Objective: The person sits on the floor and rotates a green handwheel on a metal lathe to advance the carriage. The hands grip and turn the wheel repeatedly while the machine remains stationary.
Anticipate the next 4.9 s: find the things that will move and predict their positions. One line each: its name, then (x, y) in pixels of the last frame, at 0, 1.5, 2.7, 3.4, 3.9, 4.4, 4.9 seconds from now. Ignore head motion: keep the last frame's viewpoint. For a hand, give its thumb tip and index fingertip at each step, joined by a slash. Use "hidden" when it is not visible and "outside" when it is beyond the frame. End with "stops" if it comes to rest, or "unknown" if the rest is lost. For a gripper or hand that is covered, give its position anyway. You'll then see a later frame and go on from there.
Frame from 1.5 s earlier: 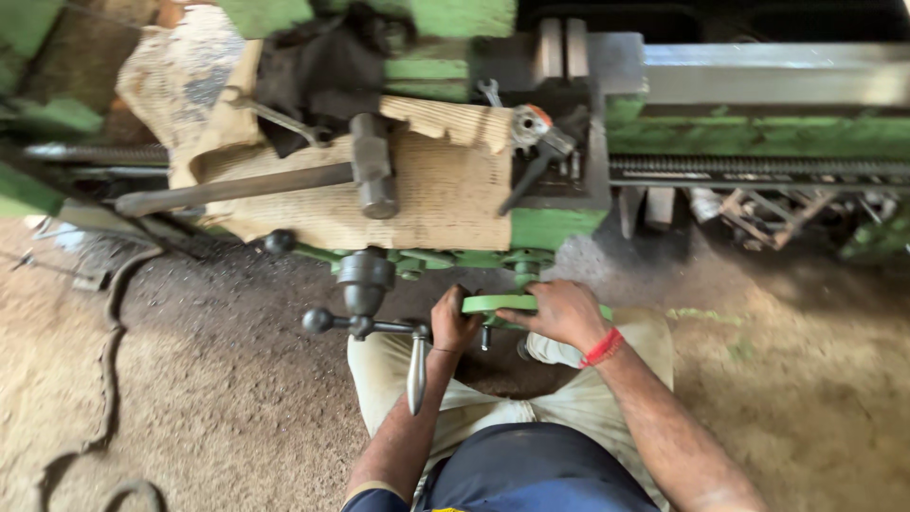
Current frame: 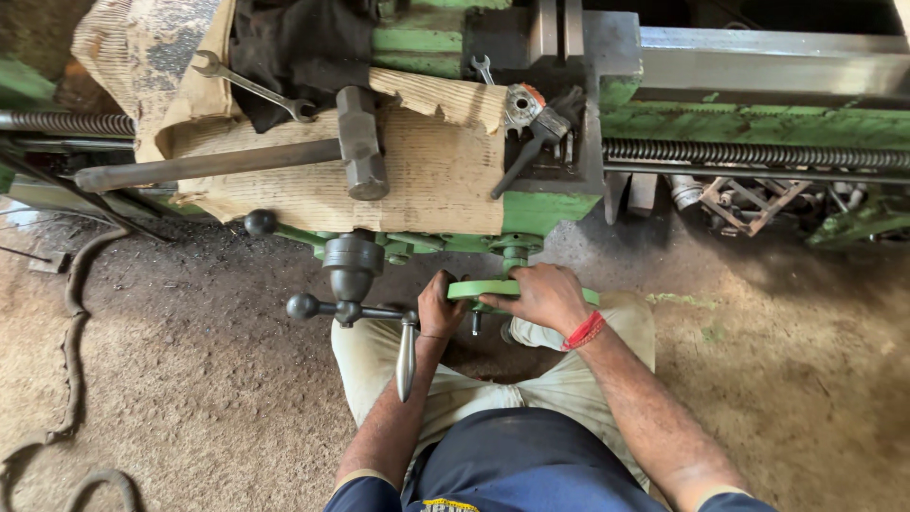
left hand: (467, 284)/(452, 286) (467, 287)/(454, 284) (494, 290)/(482, 273) (494, 292)/(477, 277) stops
right hand: (482, 303)/(522, 291) (481, 303)/(521, 292) (482, 297)/(504, 264) (526, 305)/(543, 289) stops

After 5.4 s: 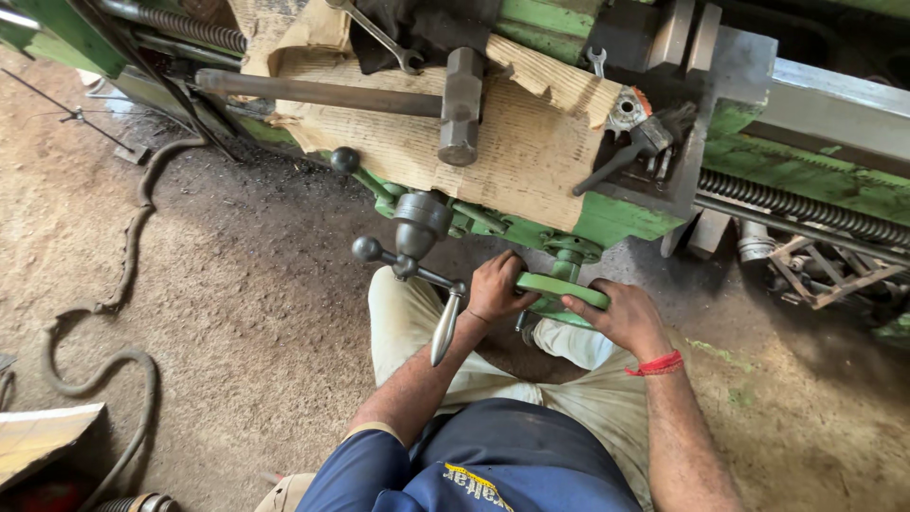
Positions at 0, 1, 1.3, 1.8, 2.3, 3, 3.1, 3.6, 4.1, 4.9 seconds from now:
right hand: (564, 303)/(592, 302) (560, 305)/(590, 307) (560, 304)/(592, 306) (558, 306)/(589, 302) (558, 303)/(585, 299) (552, 301)/(573, 289) (550, 302)/(575, 292) (551, 302)/(579, 295) (546, 299)/(568, 290) (550, 297)/(585, 293)

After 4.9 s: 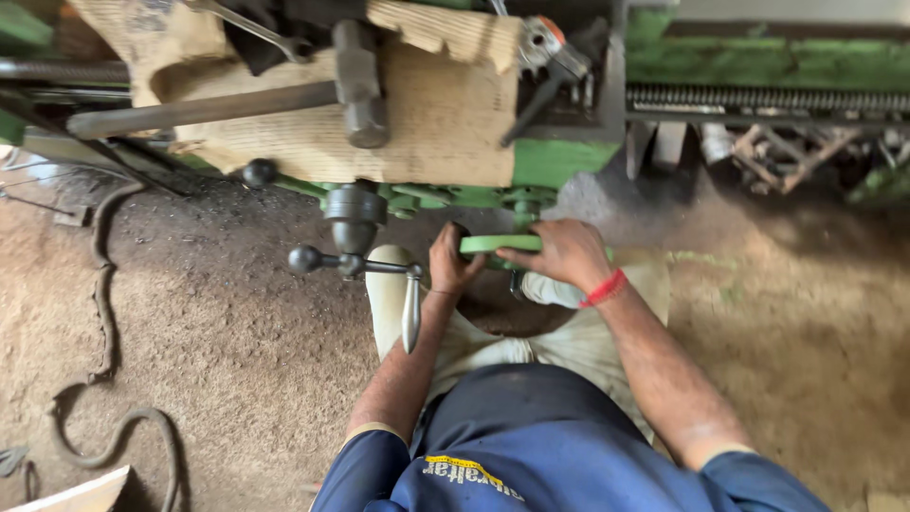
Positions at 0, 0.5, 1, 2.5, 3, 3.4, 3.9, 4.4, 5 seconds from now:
left hand: (482, 250)/(465, 237) (476, 251)/(462, 238) (472, 252)/(460, 238) (471, 251)/(456, 240) (469, 248)/(454, 238) stops
right hand: (501, 256)/(537, 243) (496, 260)/(534, 246) (491, 263)/(531, 249) (483, 260)/(525, 248) (478, 257)/(517, 242) (474, 261)/(514, 247) (468, 262)/(508, 246) (468, 261)/(511, 250) (468, 263)/(514, 252)

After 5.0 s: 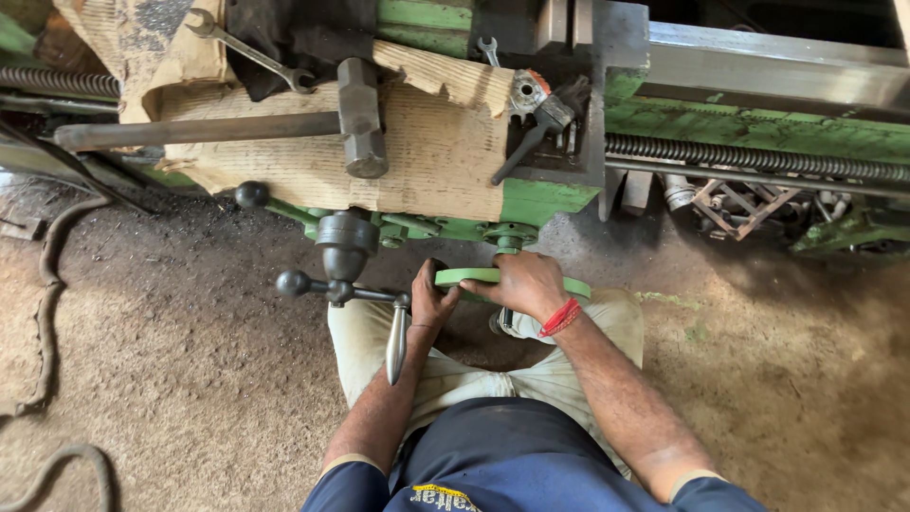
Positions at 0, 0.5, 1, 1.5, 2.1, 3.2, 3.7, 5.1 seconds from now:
left hand: (457, 282)/(444, 272) (463, 280)/(449, 269) (473, 272)/(466, 267) (472, 277)/(458, 276) (471, 272)/(455, 272) (462, 277)/(451, 272) (463, 271)/(450, 272) (458, 277)/(446, 272)
right hand: (464, 290)/(507, 282) (466, 288)/(505, 278) (468, 286)/(503, 275) (499, 300)/(519, 280) (491, 295)/(518, 284) (484, 292)/(508, 280) stops

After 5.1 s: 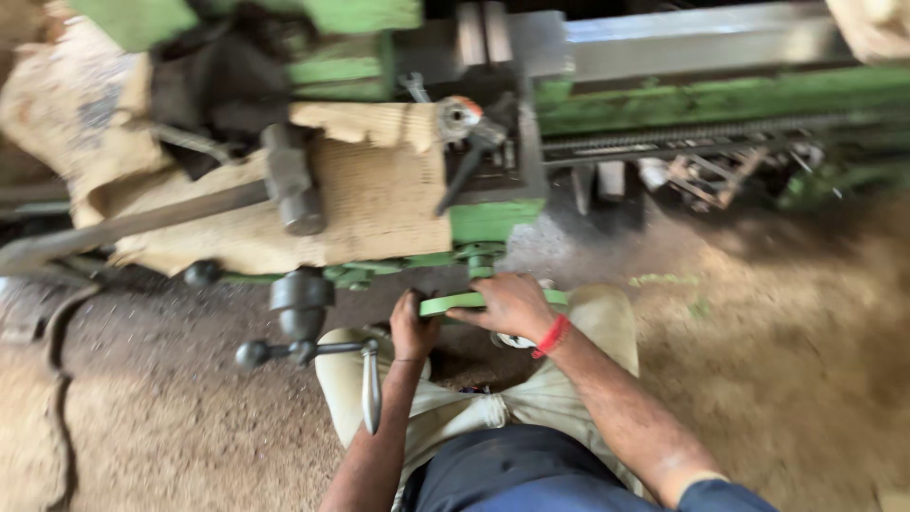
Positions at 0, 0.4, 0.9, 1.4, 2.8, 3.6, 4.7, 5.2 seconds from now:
green lathe handwheel: (486, 303) (484, 302) (488, 303) (489, 302) (468, 289) (501, 296) (473, 299) (469, 300)
left hand: (437, 305)/(423, 302) (435, 309)/(424, 302) (441, 307)/(427, 303) (439, 303)/(427, 301) (444, 301)/(432, 283) (457, 304)/(443, 289) (441, 304)/(427, 293) (438, 302)/(422, 294)
right hand: (452, 318)/(480, 298) (446, 320)/(476, 300) (451, 317)/(479, 297) (450, 318)/(482, 299) (449, 302)/(459, 261) (523, 290)/(527, 270) (487, 305)/(501, 279) (477, 308)/(490, 287)

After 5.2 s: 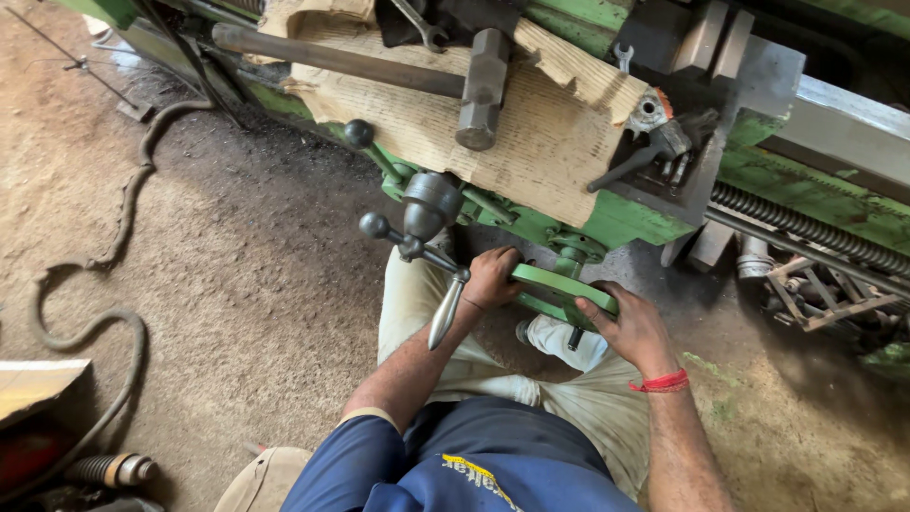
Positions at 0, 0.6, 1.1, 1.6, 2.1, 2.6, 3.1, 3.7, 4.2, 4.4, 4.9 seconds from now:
right hand: (579, 302)/(593, 290) (580, 298)/(601, 287) (575, 301)/(595, 285) (565, 309)/(593, 292) (561, 308)/(591, 290) (557, 306)/(589, 289) (555, 304)/(589, 289) stops

